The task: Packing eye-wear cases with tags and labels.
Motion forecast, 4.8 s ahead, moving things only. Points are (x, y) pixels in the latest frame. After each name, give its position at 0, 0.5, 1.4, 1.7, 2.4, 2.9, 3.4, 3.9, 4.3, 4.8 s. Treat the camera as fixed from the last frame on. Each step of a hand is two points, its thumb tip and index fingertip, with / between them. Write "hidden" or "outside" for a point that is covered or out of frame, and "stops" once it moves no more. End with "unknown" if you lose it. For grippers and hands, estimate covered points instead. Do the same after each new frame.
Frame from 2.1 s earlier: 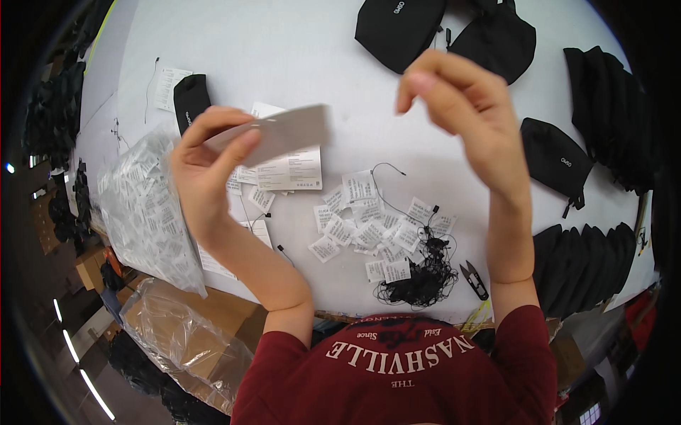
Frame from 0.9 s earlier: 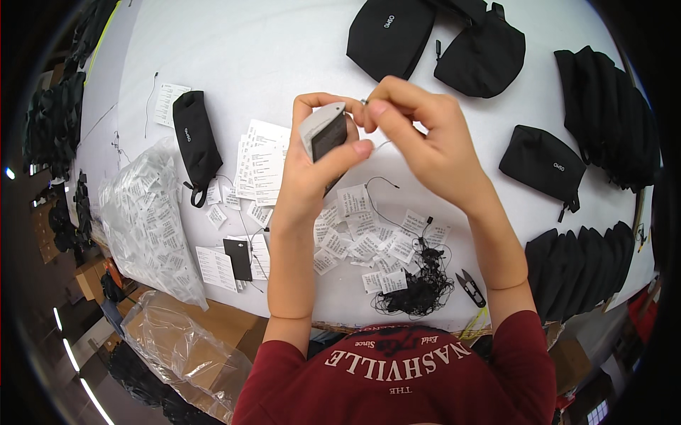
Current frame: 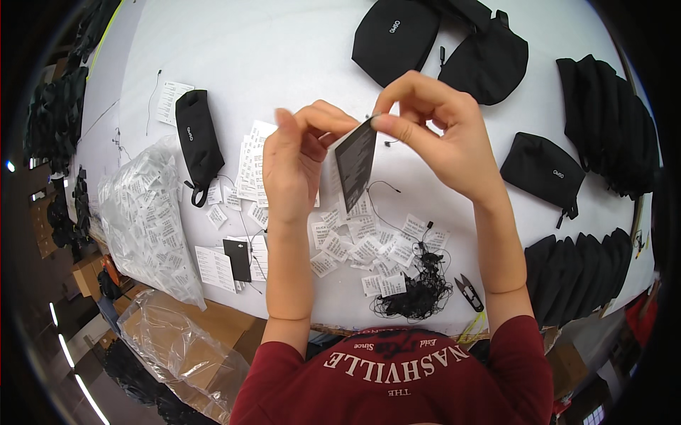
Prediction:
black and white hang tags: (353, 161) (370, 170) (480, 107) (461, 110) (448, 116) (437, 124) (385, 125) (396, 94) (377, 104) (383, 110)
black zippered eyewear pouch: (395, 38) (395, 38) (331, 87) (316, 84) (345, 59) (344, 60) (342, 57) (338, 64) stops
black tag string: (381, 127) (365, 130) hidden hidden (438, 87) (402, 94) (383, 110) (394, 91) (386, 116) (385, 123)
left hand: (328, 118)/(346, 122) (350, 120)/(356, 126) (301, 90)/(256, 52) (378, 123)/(377, 84) (377, 128)/(391, 116) (358, 128)/(368, 114) (359, 113)/(355, 105) (348, 105)/(347, 99) (372, 124)/(368, 122) (377, 129)/(370, 131)
right hand: (376, 124)/(385, 119) (371, 133)/(381, 137) (504, 86)/(501, 91) (475, 90)/(475, 95) (453, 101)/(457, 105) (418, 108)/(425, 108) (387, 116)/(383, 106) (429, 79)/(428, 70) (395, 101)/(390, 86) (390, 111)/(395, 87)

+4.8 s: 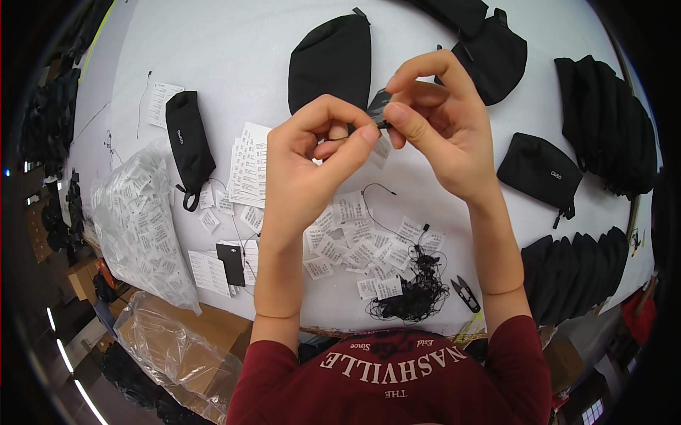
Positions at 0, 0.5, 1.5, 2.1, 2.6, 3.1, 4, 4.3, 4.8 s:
black and white hang tags: (379, 113) (376, 120) (453, 220) (440, 226) (469, 205) (442, 218) (504, 135) (542, 127) (522, 110)
black zippered eyewear pouch: (331, 64) (331, 64) (364, 101) (388, 130) (391, 126) (412, 144) (396, 117) (363, 91) (324, 72)
black tag string: (381, 126) (370, 129) hidden hidden hidden hidden (496, 94) (521, 101) (518, 82)
left hand: (372, 133)/(365, 134) (369, 138)/(362, 141) (423, 235)/(423, 226) (398, 158)/(402, 124) (366, 140)/(375, 123) (387, 154)/(390, 132) (396, 143)/(377, 131) (383, 136)/(371, 116) (330, 105)/(316, 92)
right hand: (386, 114)/(392, 89) (383, 120)/(392, 104) (411, 82)/(404, 91) (410, 132)/(390, 72) (438, 122)/(423, 73) (446, 141)/(423, 96) (475, 112)/(464, 69) (525, 123)/(512, 70) (512, 116)/(510, 90)

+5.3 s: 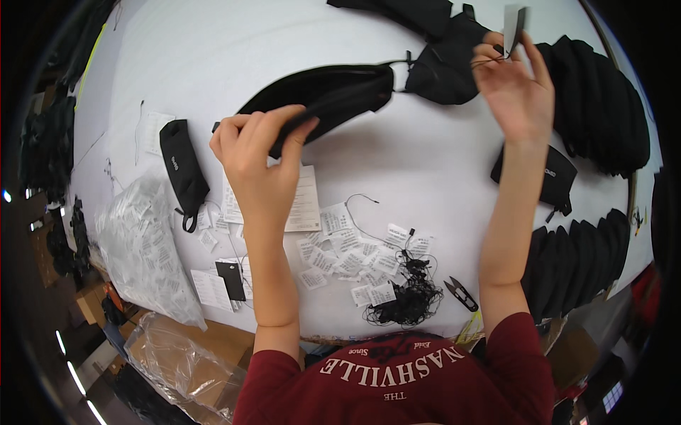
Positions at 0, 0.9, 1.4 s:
black and white hang tags: (514, 30) (367, 117) (372, 134)
black zippered eyewear pouch: (314, 101) (376, 138) (366, 143)
left hand: (314, 122)/(305, 111) (382, 159)/(355, 133) (394, 236)/(398, 215)
right hand: (524, 40)/(510, 38) (391, 122)/(407, 113) (395, 129)/(396, 121)

